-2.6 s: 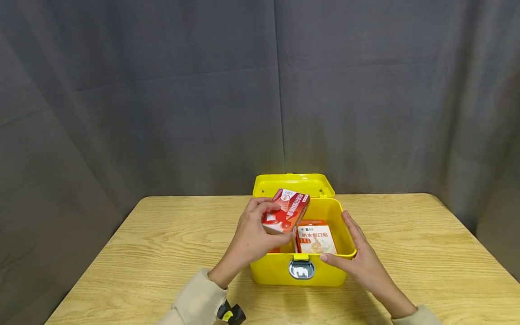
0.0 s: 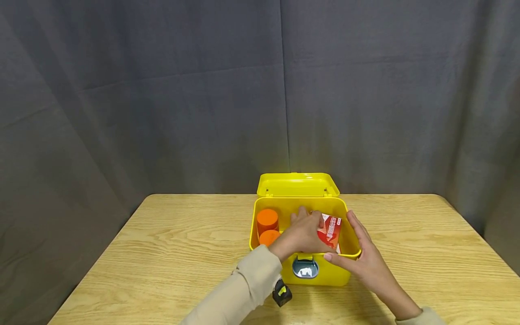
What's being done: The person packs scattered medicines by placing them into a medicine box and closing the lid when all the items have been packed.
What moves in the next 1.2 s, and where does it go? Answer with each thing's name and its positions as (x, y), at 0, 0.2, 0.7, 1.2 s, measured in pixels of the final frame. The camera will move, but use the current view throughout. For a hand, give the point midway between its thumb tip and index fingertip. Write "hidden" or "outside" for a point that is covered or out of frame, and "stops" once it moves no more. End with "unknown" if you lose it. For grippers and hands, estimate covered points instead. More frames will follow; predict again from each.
left hand: (326, 237) (326, 237) (326, 234) (315, 221)

